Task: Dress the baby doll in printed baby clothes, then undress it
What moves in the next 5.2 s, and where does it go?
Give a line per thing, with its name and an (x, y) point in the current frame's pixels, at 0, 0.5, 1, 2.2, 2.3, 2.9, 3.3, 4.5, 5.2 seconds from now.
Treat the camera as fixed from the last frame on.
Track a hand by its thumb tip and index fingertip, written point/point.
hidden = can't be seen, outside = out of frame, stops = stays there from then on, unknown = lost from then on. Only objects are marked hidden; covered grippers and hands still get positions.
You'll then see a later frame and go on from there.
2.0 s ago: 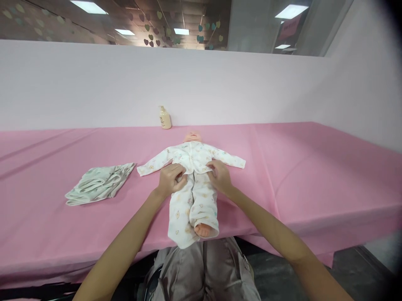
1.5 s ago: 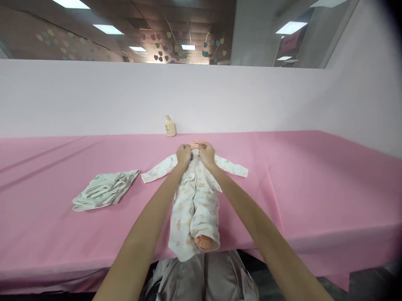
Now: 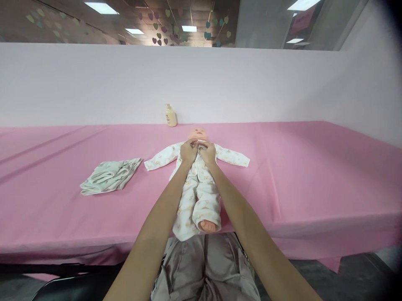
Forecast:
left hand: (197, 143)/(198, 141) (195, 145)/(195, 143) (194, 145)/(194, 145) (194, 150)/(195, 151) (195, 151)/(196, 151) (195, 150)/(197, 151) (197, 152)/(199, 147) (194, 158)/(194, 160) (194, 159)/(195, 156)
right hand: (202, 148)/(197, 143) (201, 148)/(195, 144) (201, 148)/(195, 144) (199, 152)/(198, 152) (199, 152)/(198, 152) (200, 151)/(199, 151) (202, 153)/(198, 146) (197, 158)/(197, 159) (197, 156)/(197, 156)

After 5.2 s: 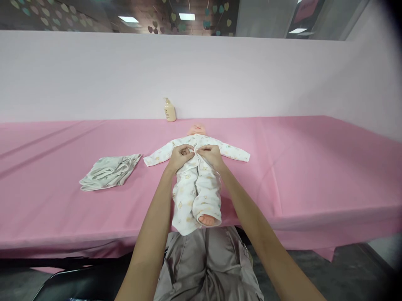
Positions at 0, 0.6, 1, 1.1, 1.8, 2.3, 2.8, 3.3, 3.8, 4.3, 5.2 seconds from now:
white printed baby shirt: (197, 146) (197, 147) (196, 147) (196, 148) (196, 147) (196, 147) (197, 148) (197, 147) (196, 147) (196, 147) (221, 155)
left hand: (194, 154)/(195, 151) (197, 154)/(196, 152) (196, 153)/(197, 151) (196, 153)/(196, 152) (197, 153)/(195, 153) (200, 157)/(196, 153) (197, 155)/(197, 153) (197, 154)/(197, 152) (196, 155)/(198, 152) (198, 154)/(196, 151) (150, 137)/(155, 134)
right hand: (197, 152)/(197, 151) (198, 152)/(197, 153) (198, 153)/(198, 153) (198, 153)/(198, 153) (197, 152)/(196, 153) (196, 150)/(198, 155) (199, 153)/(198, 152) (199, 154)/(200, 150) (199, 154)/(202, 147) (199, 151)/(199, 146) (247, 147)/(246, 141)

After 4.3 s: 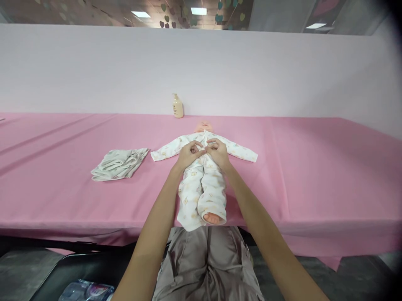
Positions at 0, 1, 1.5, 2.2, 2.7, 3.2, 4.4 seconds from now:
white printed baby shirt: (204, 144) (229, 153) (234, 156) stops
white printed baby pants: (202, 188) (202, 188) (203, 185) (204, 197) (204, 204) (205, 210) outside
left hand: (206, 151)/(203, 148) (159, 131)/(163, 129) (201, 148)/(197, 144) (198, 174)/(194, 178) (201, 200)/(191, 185) (209, 239)/(193, 194) outside/(206, 285)
right hand: (206, 148)/(207, 143) (255, 147)/(255, 141) (217, 151)/(212, 142) (212, 178)/(213, 174) (219, 192)/(218, 193) (212, 230)/(218, 196) outside

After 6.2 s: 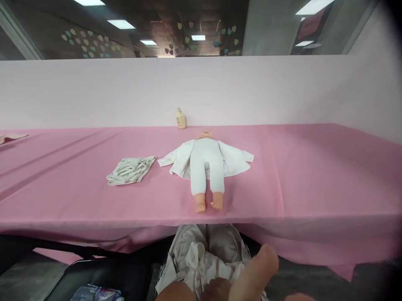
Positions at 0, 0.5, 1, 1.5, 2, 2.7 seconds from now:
white printed baby pants: (210, 269) (210, 269) (210, 269) (234, 298) (224, 255) (226, 265)

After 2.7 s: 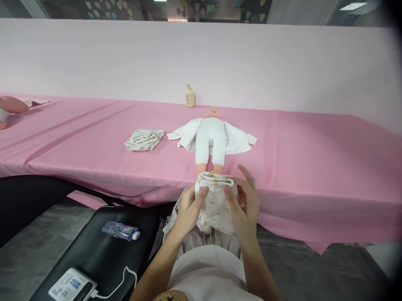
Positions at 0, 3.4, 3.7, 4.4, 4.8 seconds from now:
baby doll: (212, 133) (212, 133) (212, 138) (210, 143) (211, 143)
white printed baby pants: (215, 201) hidden (156, 124) stops

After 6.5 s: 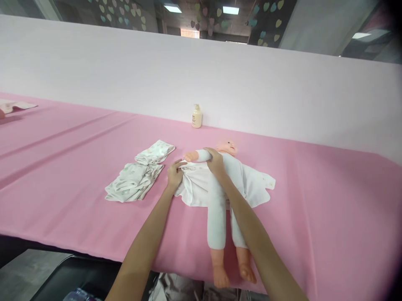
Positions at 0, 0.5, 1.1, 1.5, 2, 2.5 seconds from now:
baby doll: (227, 179) (226, 182) (224, 179) (224, 179) (221, 175) (212, 169)
white printed baby shirt: (250, 182) (251, 183) (248, 189) (247, 190) (245, 192) (241, 192)
left hand: (180, 170)/(186, 164) (202, 167)/(194, 160) (211, 172)/(192, 165) (222, 183)/(214, 168) (215, 182)/(206, 167) (205, 174)/(200, 164)
right hand: (209, 160)/(202, 150) (215, 161)/(218, 154) (242, 167)/(238, 163) (242, 170)/(238, 162) (245, 173)/(243, 164) (252, 174)/(256, 172)

